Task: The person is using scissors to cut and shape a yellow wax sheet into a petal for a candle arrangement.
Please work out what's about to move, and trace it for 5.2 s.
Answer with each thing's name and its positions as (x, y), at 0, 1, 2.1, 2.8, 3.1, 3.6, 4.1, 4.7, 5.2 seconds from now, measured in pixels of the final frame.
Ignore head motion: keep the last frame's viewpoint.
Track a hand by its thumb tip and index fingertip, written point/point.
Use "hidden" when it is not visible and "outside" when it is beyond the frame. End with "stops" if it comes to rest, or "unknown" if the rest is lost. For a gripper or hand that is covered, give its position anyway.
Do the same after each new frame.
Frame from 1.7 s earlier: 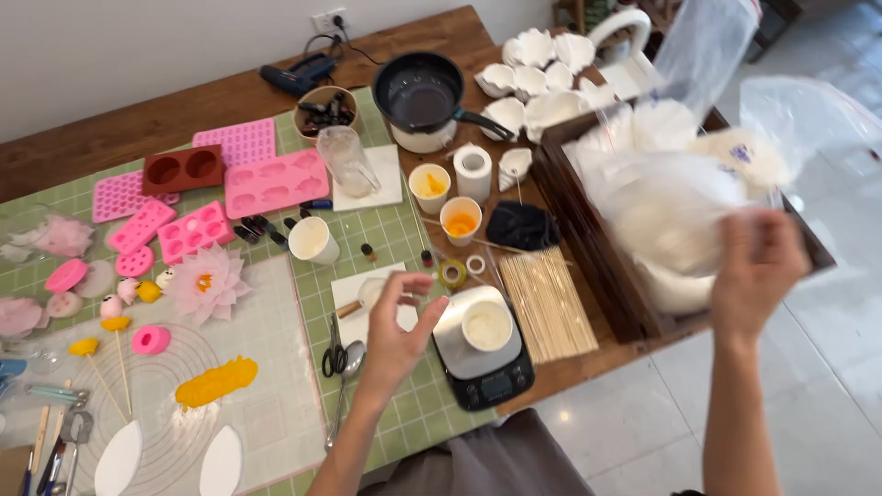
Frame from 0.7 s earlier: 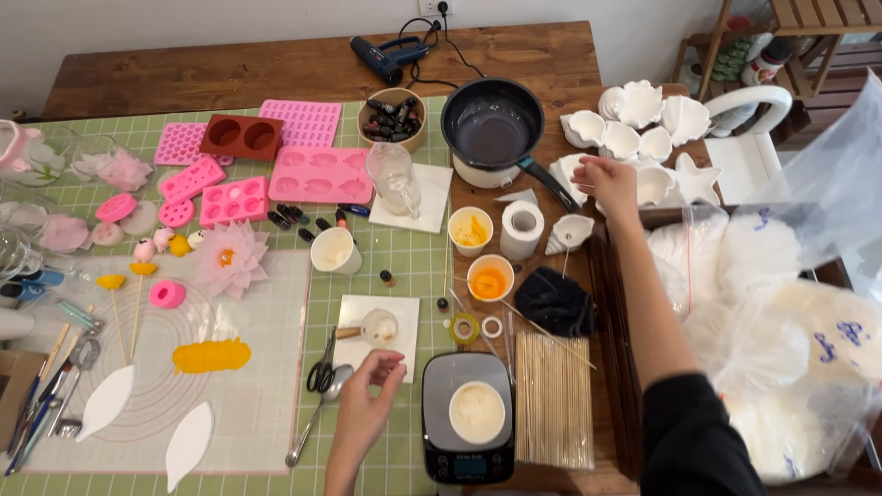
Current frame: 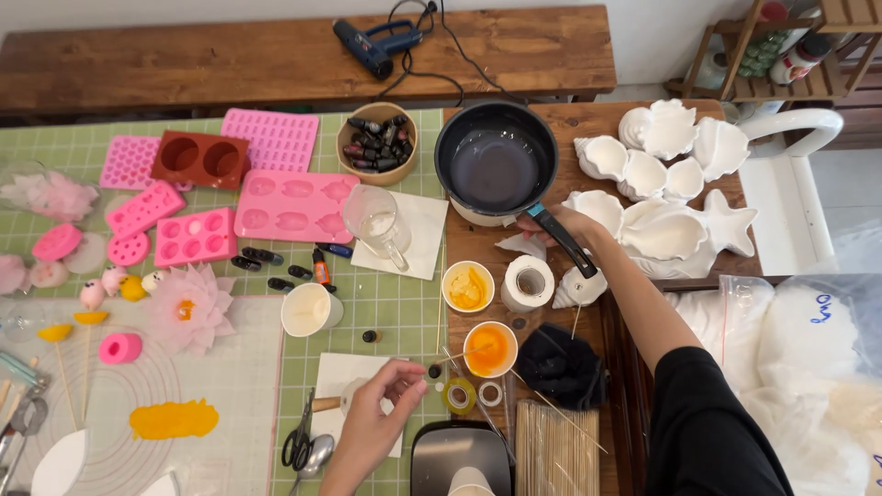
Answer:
left hand: (422, 388)/(423, 375) (412, 375)/(411, 365) (390, 421)/(391, 407) (368, 491)/(372, 471) outside outside outside outside/(92, 488) (172, 471)/(151, 454)
right hand: (523, 222)/(522, 229) (517, 221)/(514, 232) (608, 217)/(596, 221) outside/(511, 479) outside/(537, 482) outside outside outside (242, 471)/(246, 444)

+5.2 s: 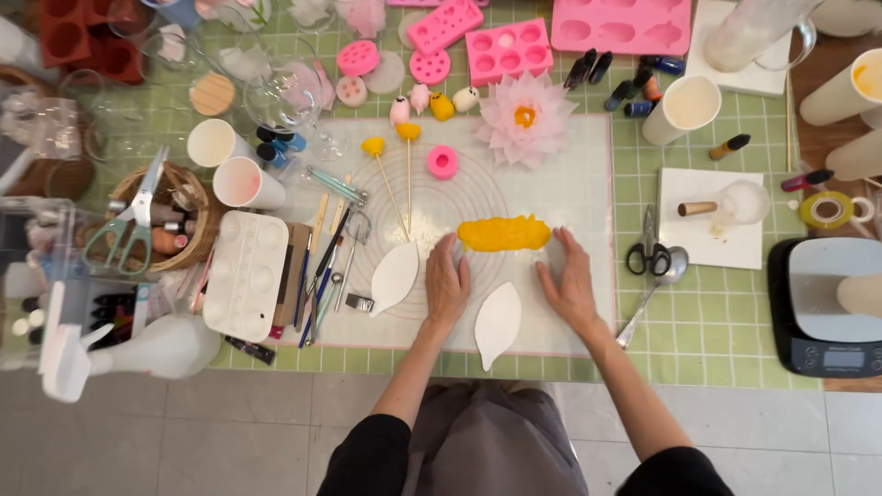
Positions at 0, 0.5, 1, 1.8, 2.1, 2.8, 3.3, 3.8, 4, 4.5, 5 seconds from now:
left hand: (463, 262)/(452, 238) (449, 255)/(436, 230) (454, 244)/(444, 212) (455, 247)/(455, 208) (451, 248)/(452, 208) (448, 249)/(451, 213) (448, 259)/(464, 234) (453, 261)/(472, 240) (454, 262)/(472, 240) (498, 276)/(502, 238) (498, 275)/(501, 236)

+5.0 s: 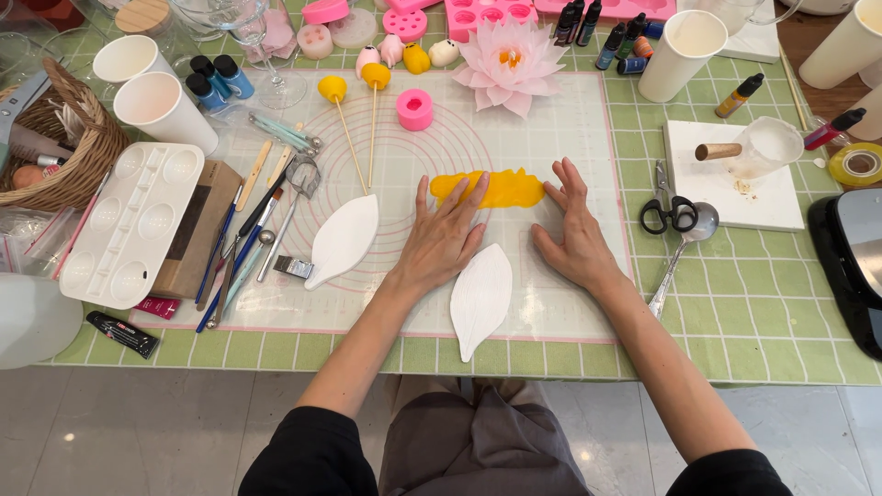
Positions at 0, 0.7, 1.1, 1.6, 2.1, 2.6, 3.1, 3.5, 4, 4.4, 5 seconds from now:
yellow wax sheet: (491, 189) (491, 189) (491, 189) (491, 189) (491, 189) (445, 188) (448, 189) (446, 188) (447, 187) (453, 187) (478, 199)
left hand: (482, 229)/(482, 173) (476, 218)/(470, 166) (503, 169)/(528, 148) (513, 167)/(532, 150) (517, 175)/(530, 153) (540, 173)/(523, 150) (537, 179)/(524, 148) (538, 171)/(522, 143) (523, 174)/(524, 143) (541, 184)/(526, 153) (513, 174)/(522, 147)
right hand: (536, 230)/(567, 159) (540, 228)/(574, 155) (571, 209)/(602, 147) (587, 183)/(615, 160) (567, 189)/(558, 191) (558, 191)/(553, 192) (542, 176)/(531, 181) (539, 177)/(529, 178) (548, 182)/(539, 182) (563, 195)/(556, 186) (561, 199)/(556, 187)

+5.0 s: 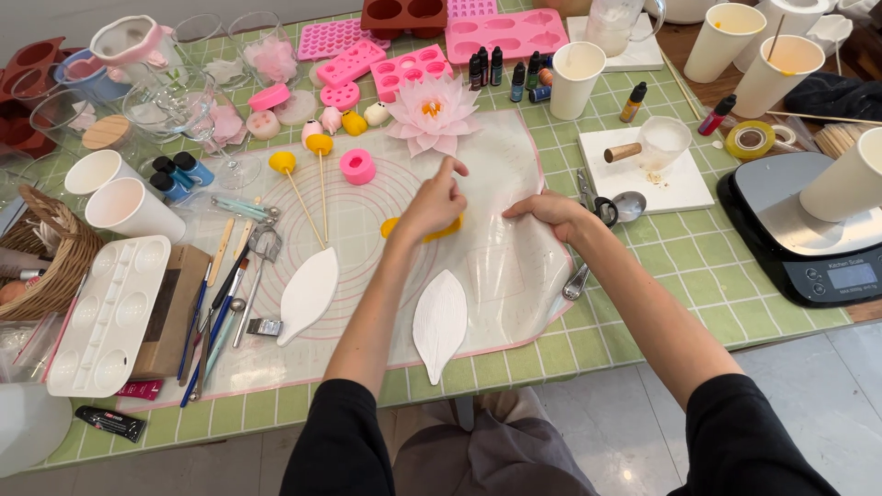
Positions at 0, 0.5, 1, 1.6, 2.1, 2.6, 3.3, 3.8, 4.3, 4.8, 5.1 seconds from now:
yellow wax sheet: (436, 229) (409, 223) (387, 202) (509, 226) (491, 210) (495, 220) (469, 206) (461, 178) (471, 168) (466, 173) (475, 178)
black-handled scissors: (595, 203) (595, 203) (595, 203) (595, 203) (595, 203) (595, 203) (590, 197) (588, 186) (523, 281) stops
left hand: (458, 200)/(461, 175) (414, 187)/(412, 161) (379, 163)/(374, 135) (478, 233)/(468, 208) (439, 202)/(486, 185) (445, 205)/(474, 192) (433, 183)/(449, 169) (421, 167)/(437, 137) (419, 158)/(447, 123) (418, 169)/(443, 133) (425, 172)/(452, 138)
right hand: (506, 214)/(502, 204) (520, 195)/(546, 183) (452, 184)/(415, 229) (568, 177)/(474, 174) (522, 181)/(474, 136) (553, 158)/(481, 155) (593, 207)/(611, 203) (599, 210)/(604, 202) (518, 303)/(517, 303) (510, 303)/(524, 299) (510, 307)/(521, 293)

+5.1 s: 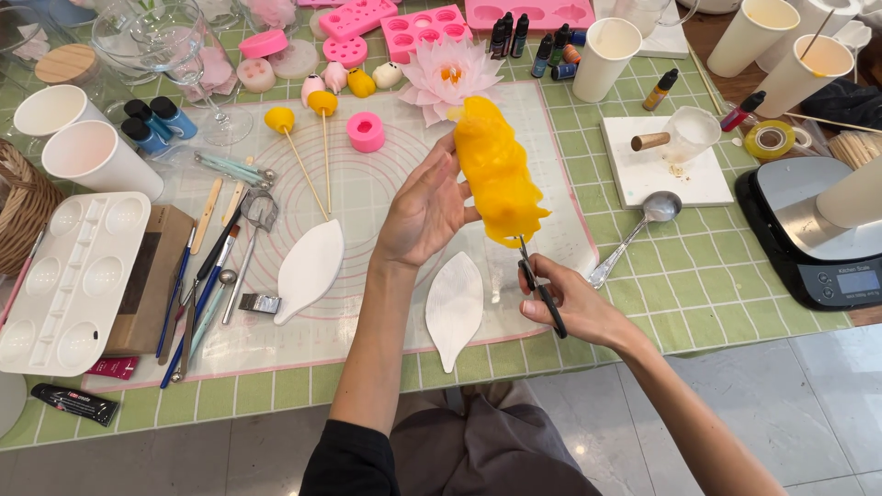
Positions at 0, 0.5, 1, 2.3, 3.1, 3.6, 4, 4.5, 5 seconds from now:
left hand: (445, 159)/(474, 123) (443, 158)/(468, 120) (476, 185)/(453, 120) (482, 186)/(454, 113) (500, 210)/(457, 105) (495, 217)/(457, 100) (500, 224)/(471, 102) (489, 215)/(453, 90) (499, 230)/(474, 109)
right hand: (519, 307)/(527, 292) (519, 299)/(539, 303) (522, 292)/(553, 310) (521, 297)/(521, 300) (518, 278)/(526, 288) (539, 290)/(533, 300) (548, 286)/(527, 306) (564, 295)/(544, 324) (562, 285)/(546, 322)

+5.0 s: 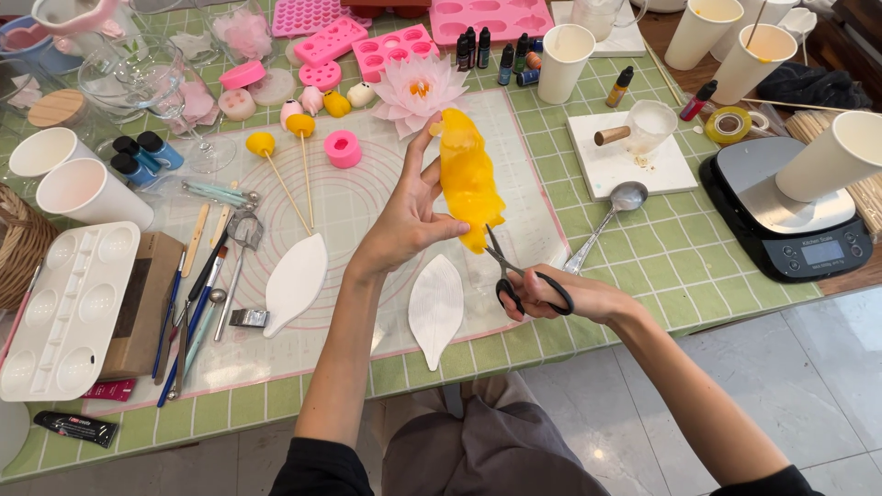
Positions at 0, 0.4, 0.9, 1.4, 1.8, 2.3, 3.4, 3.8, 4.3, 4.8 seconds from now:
black-handled scissors: (509, 269) (501, 256) (498, 256) (499, 253) (498, 255) (493, 258) (498, 248) (494, 248) (491, 251) (490, 238)
left hand: (469, 229)/(436, 117) (471, 230)/(442, 118) (469, 228)/(437, 119) (468, 224)/(425, 118) (469, 230)/(425, 125) (468, 235)/(428, 128) (470, 216)/(429, 134) (446, 187)/(423, 135) (437, 182)/(417, 129) (452, 188)/(426, 132)
right hand: (532, 276)/(525, 315) (505, 259)/(505, 297) (493, 268)/(509, 296) (490, 268)/(513, 297) (498, 254)/(511, 298) (496, 262)/(505, 302) (488, 259)/(509, 290) (497, 247)/(497, 289) (491, 254)/(496, 293) (490, 237)/(491, 276)

